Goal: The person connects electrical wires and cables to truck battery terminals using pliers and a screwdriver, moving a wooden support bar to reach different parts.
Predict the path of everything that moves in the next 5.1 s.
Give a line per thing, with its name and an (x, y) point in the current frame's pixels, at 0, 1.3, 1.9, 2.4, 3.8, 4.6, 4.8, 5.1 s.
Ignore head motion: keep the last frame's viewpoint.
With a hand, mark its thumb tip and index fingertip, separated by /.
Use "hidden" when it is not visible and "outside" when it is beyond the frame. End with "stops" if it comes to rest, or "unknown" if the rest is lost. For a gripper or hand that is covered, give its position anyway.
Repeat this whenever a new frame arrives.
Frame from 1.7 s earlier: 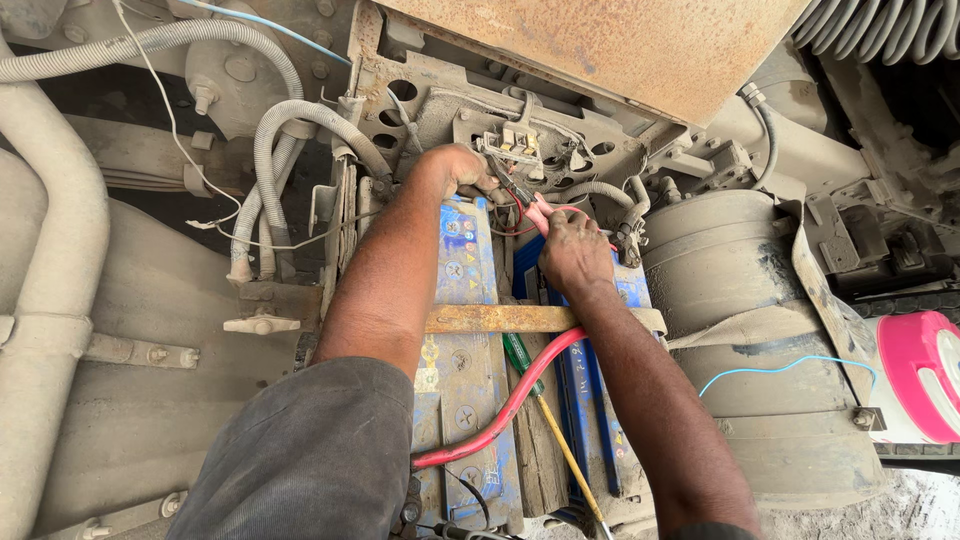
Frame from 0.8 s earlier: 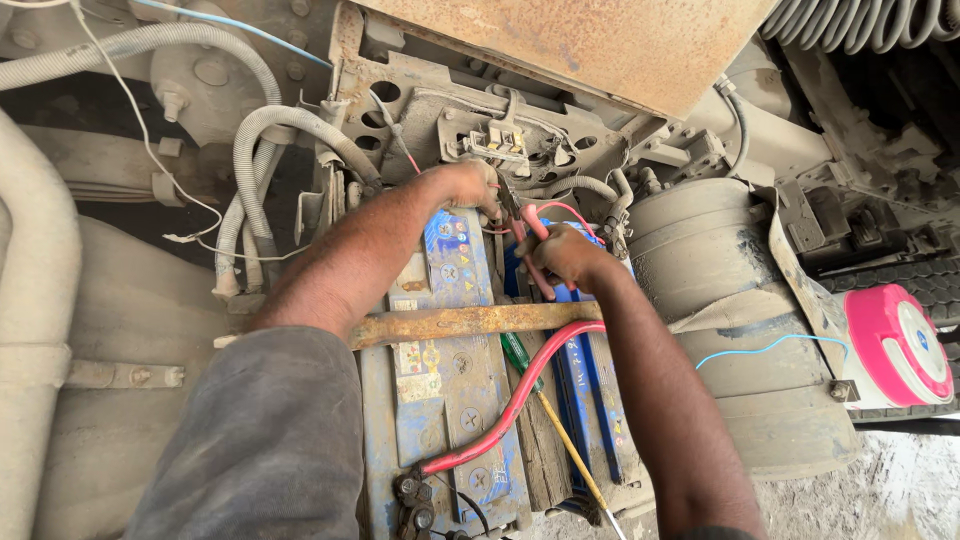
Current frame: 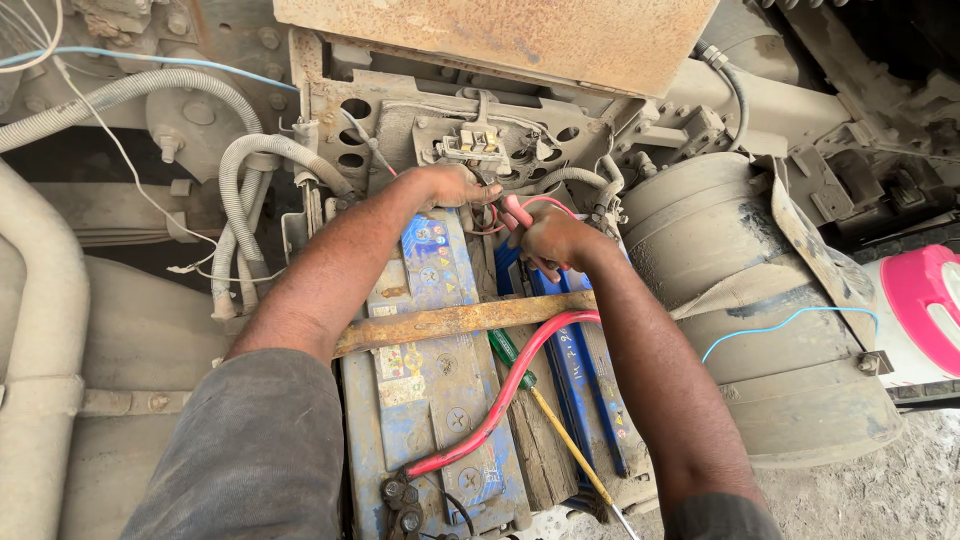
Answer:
pink-handled pliers: (507, 210) (503, 212) (488, 215) (531, 207) (503, 220) (498, 204) (547, 221) (546, 214)
thin red wire: (487, 224) (485, 224) (505, 212) (495, 221) (483, 230) (534, 210) (497, 222) (486, 219)
left hand: (496, 193)/(484, 203) (492, 199)/(477, 203) (490, 196)/(479, 195) (490, 206)/(472, 194) (496, 201)/(488, 213) (498, 197)/(486, 191) (492, 206)/(480, 202) (475, 192)/(468, 191)
right hand: (528, 254)/(522, 255) (511, 259)/(501, 247) (490, 252)/(461, 239) (518, 245)/(505, 242) (510, 262)/(499, 258) (477, 224)/(476, 208) (528, 259)/(519, 237) (528, 270)/(522, 248)

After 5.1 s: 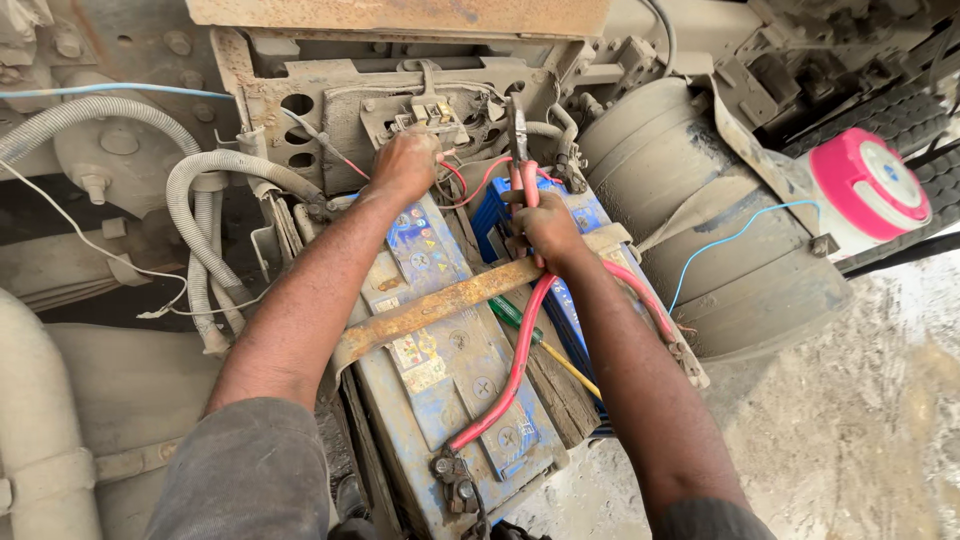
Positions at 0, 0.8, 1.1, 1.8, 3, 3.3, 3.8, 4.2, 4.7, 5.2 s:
pink-handled pliers: (522, 165) (503, 164) (510, 164) (480, 191) (490, 185) (486, 190) (491, 191) (498, 180) (572, 138) (563, 187)
left hand: (444, 158)/(437, 159) (417, 137)/(404, 135) (401, 140)/(408, 134) (413, 129)/(415, 135) (467, 173)/(447, 147) (469, 172)/(447, 146) (472, 171)/(446, 149) (464, 176)/(449, 144) (437, 133)/(426, 137) (421, 127)/(416, 137)
right hand: (517, 224)/(505, 204) (503, 218)/(494, 201) (507, 221)/(497, 202) (512, 225)/(509, 215) (511, 214)/(511, 205) (501, 221)/(503, 212) (504, 226)/(497, 223) (528, 226)/(499, 192) (577, 182)/(576, 176) (564, 227)/(577, 193)

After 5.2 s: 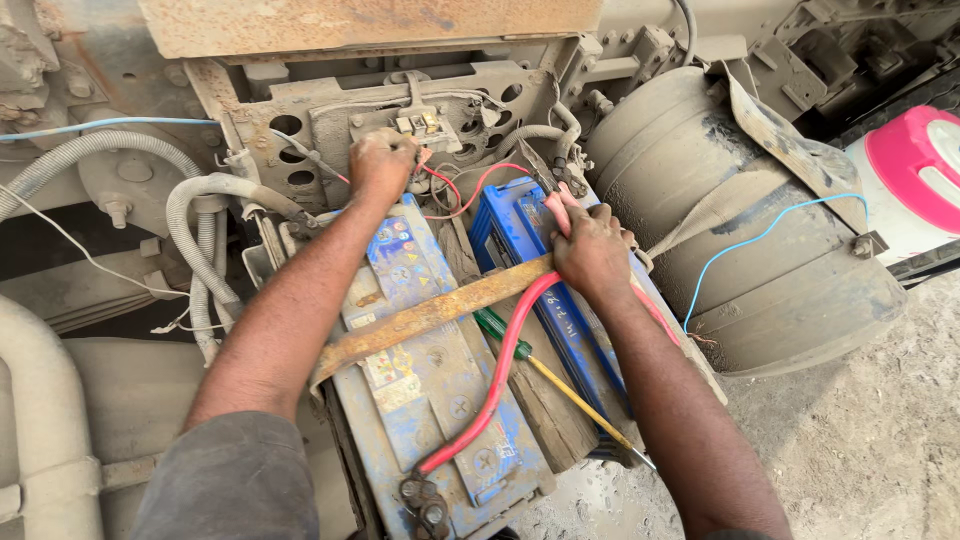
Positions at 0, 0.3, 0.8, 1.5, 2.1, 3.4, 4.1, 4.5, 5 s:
pink-handled pliers: (555, 198) (553, 196) (549, 191) (578, 174) (575, 184) (519, 170) (505, 175) (503, 170) (509, 168)
thin red wire: (453, 189) (454, 188) (431, 187) (432, 188) (444, 190) (430, 164) (435, 158) stops
left hand: (412, 140)/(410, 150) (424, 176)/(419, 186) (394, 180)/(387, 169) (421, 167)/(421, 171) (437, 158)/(438, 165) (442, 176)/(446, 180) (449, 165)/(454, 165) (447, 166)/(453, 165) (440, 163)/(450, 163)
right hand: (555, 239)/(570, 204) (556, 238)/(568, 202) (561, 235)/(566, 213) (573, 223)/(584, 182) (570, 230)/(579, 206) (548, 194)/(546, 185) (535, 195)/(522, 191) (541, 184)/(531, 171) (542, 183)/(536, 163)

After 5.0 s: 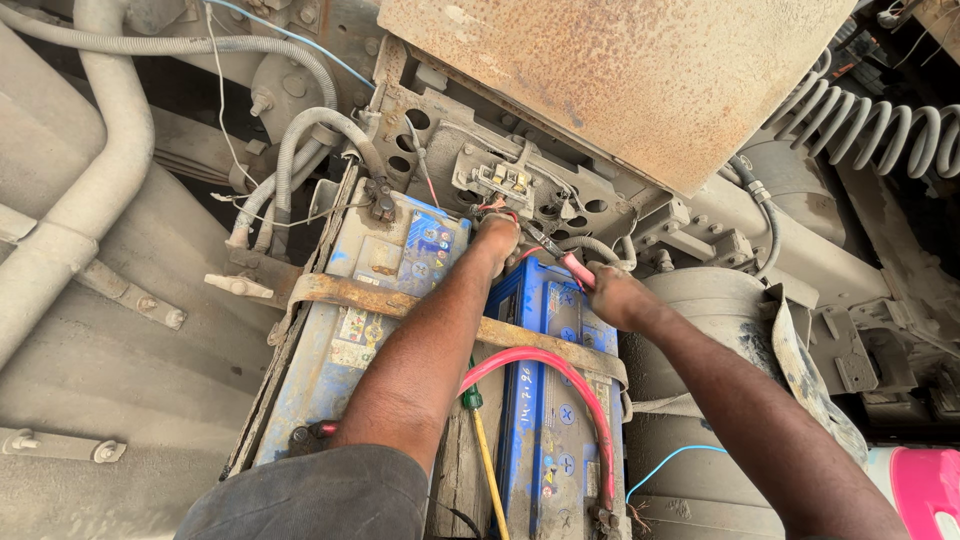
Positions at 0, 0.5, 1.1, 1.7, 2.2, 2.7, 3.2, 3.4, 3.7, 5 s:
pink-handled pliers: (566, 258) (579, 250) (605, 254) (594, 272) (569, 284) (544, 269) (550, 263) (559, 269) (570, 265) (556, 257)
thin red wire: (513, 216) (511, 218) (501, 224) (502, 225) (512, 228) (525, 235) (527, 233) (533, 235) stops
left hand: (515, 226)/(522, 231) (537, 228)/(514, 228) (512, 226)/(499, 229) (498, 232)/(507, 234) (512, 235)/(521, 238) (526, 246)/(533, 251) (529, 244)/(535, 249) (532, 244)/(537, 249) stops
right hand: (585, 285)/(590, 269) (603, 262)/(607, 237) (616, 291)/(622, 290) (611, 327)/(599, 306) (580, 332)/(585, 320) (558, 301)/(577, 304) (563, 287)/(581, 280) (571, 300)/(580, 318) (590, 302)/(589, 297) (570, 287)/(591, 273)

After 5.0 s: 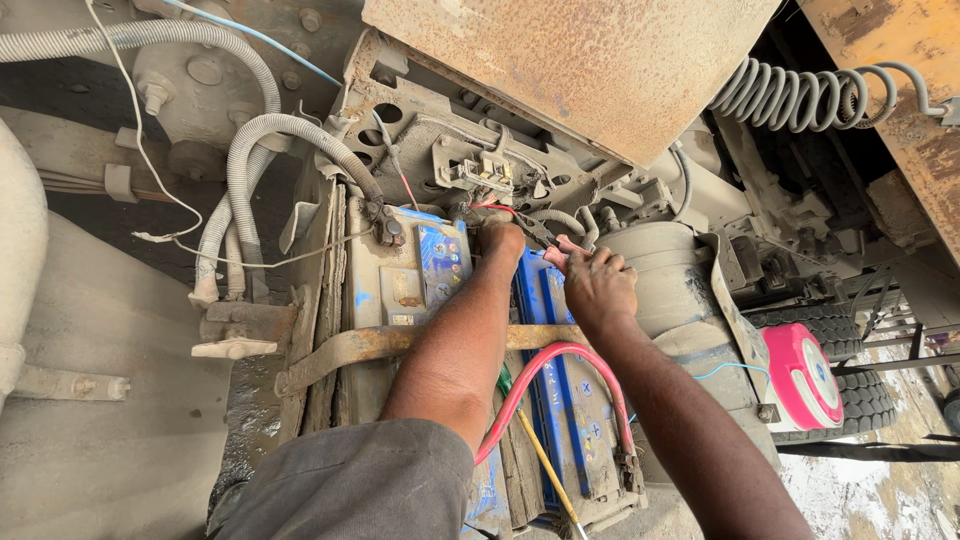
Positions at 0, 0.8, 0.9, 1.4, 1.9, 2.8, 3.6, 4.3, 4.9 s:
pink-handled pliers: (554, 245) (562, 246) (557, 250) (561, 244) (575, 243) (564, 261) (694, 294) (599, 243) (612, 270)
thin red wire: (509, 210) (510, 210) (510, 213) (509, 210) (509, 219) (496, 215) stops
left hand: (511, 219)/(511, 223) (515, 223)/(511, 228) (515, 223)/(512, 228) (514, 221)/(509, 226) (545, 226)/(536, 228) (507, 222)/(495, 222) (490, 235)/(493, 238) (492, 229)/(496, 237) (497, 228)/(492, 245)
right hand: (573, 274)/(586, 256) (591, 282)/(594, 259) (584, 286)/(591, 265) (571, 257)/(588, 245) (603, 267)/(600, 244) (586, 288)/(592, 283) (630, 292)/(645, 281) (599, 294)/(596, 288) (641, 314)/(636, 303)

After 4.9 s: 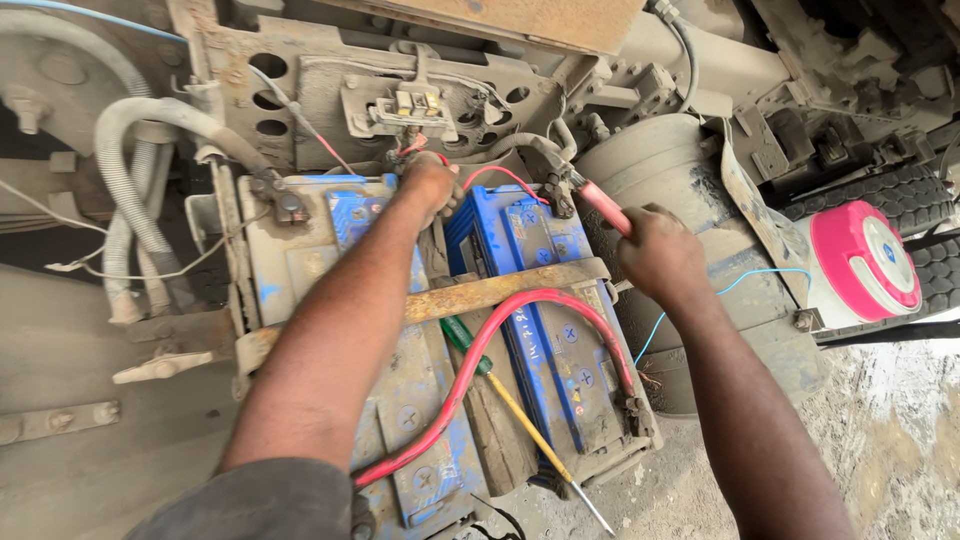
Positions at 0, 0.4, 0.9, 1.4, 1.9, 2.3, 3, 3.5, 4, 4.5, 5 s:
pink-handled pliers: (588, 191) (639, 228) (631, 259) (659, 270) (621, 281) (593, 289) (604, 271) (617, 267) (632, 261) (648, 255) (662, 233)
thin red wire: (444, 160) (418, 159) stops
left hand: (459, 168)/(458, 188) (497, 171)/(460, 125) (552, 182)/(615, 155) (488, 139)/(485, 140) (451, 121)/(433, 109) (309, 256)/(292, 238) (306, 481)/(259, 466) (228, 401)/(197, 427) (216, 394)/(204, 393) (199, 485)/(227, 407) (460, 417)/(429, 390)
right hand: (628, 237)/(624, 224) (623, 276)/(622, 262) (606, 293)/(617, 266) (610, 292)/(641, 265) (591, 293)/(600, 270) (582, 293)/(580, 276) (586, 286)/(591, 273) unknown

